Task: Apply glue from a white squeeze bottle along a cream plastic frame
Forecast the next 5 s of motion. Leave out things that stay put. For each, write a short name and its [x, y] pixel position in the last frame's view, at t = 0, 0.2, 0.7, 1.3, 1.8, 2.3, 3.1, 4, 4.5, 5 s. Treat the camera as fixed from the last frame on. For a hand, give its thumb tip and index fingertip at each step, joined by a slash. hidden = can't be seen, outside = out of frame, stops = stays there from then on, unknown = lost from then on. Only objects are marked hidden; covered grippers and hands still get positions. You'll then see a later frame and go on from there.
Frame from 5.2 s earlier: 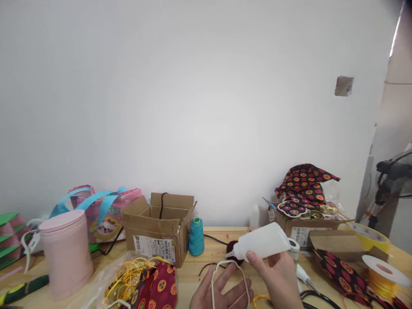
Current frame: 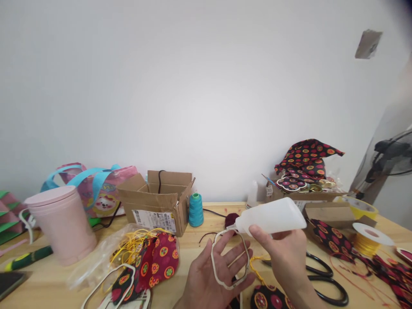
white squeeze glue bottle: [269, 218] [264, 226] [266, 218] [266, 216] [265, 217] [269, 216] [267, 215] [263, 223] [260, 225] [258, 229]
right hand: [249, 224]/[252, 210] [244, 231]/[251, 219] [246, 226]/[251, 215] [247, 222]/[250, 217] [245, 223]/[250, 216] [249, 222]/[252, 215] [248, 222]/[254, 216] [242, 230]/[248, 218] [241, 231]/[247, 219] [237, 238]/[244, 227]

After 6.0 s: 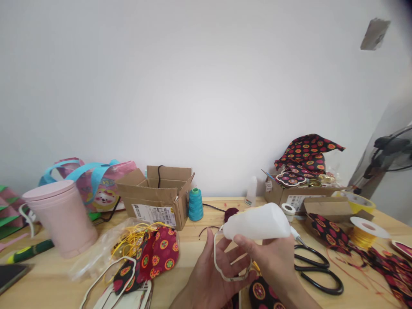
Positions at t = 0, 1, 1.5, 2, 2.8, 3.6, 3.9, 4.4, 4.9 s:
white squeeze glue bottle: [256, 223] [277, 216] [282, 225] [282, 225] [281, 223] [284, 224] [284, 223] [282, 227] [281, 227]
cream plastic scalloped frame: [232, 253] [227, 247] [233, 253] [232, 253] [229, 249] [227, 248] [227, 248] [226, 247] [225, 245]
right hand: [235, 233]/[245, 221] [257, 220]/[263, 213] [261, 227]/[266, 218] [260, 229]/[265, 221] [263, 227]/[267, 221] [263, 229]/[271, 222] [264, 229]/[271, 223] [261, 233]/[268, 225] [261, 235]/[267, 224]

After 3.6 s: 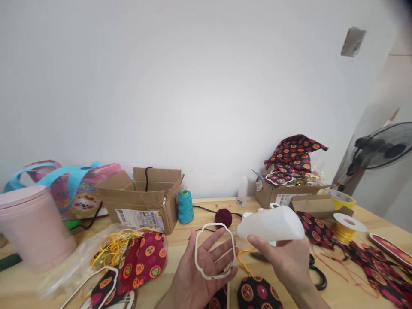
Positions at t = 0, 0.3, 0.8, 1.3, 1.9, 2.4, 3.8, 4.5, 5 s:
white squeeze glue bottle: [270, 225] [270, 224] [268, 228] [267, 228] [265, 233] [267, 232] [266, 236] [264, 239] [260, 242]
left hand: [199, 231]/[224, 229] [198, 230]/[225, 229] [197, 228]/[224, 228] [197, 228]/[223, 228] [195, 226]/[222, 226] [196, 226]/[222, 226] [194, 225]/[220, 224] [194, 227]/[220, 225] [194, 225]/[217, 223]
right hand: [250, 231]/[258, 224] [250, 231]/[258, 224] [247, 236]/[255, 227] [248, 237]/[254, 226] [247, 247]/[252, 229] [247, 245]/[254, 225] [247, 255]/[254, 219] [245, 259]/[251, 223] [243, 262]/[249, 227]

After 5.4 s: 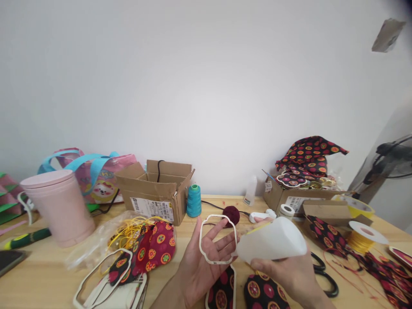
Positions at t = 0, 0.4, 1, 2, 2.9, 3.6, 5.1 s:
white squeeze glue bottle: [271, 241] [271, 241] [268, 246] [264, 247] [267, 245] [251, 239] [256, 230]
cream plastic scalloped frame: [218, 239] [218, 240] [219, 239] [218, 239] [219, 238] [223, 250] [232, 261]
left hand: [205, 218]/[226, 219] [205, 219]/[227, 219] [204, 217]/[226, 217] [204, 218]/[224, 216] [203, 218]/[224, 215] [211, 224]/[245, 224] [215, 228]/[245, 236]
right hand: [253, 258]/[257, 223] [254, 260]/[259, 228] [250, 263]/[256, 227] [245, 267]/[252, 231] [246, 263]/[253, 228] [227, 257]/[239, 220] [234, 240]/[245, 224]

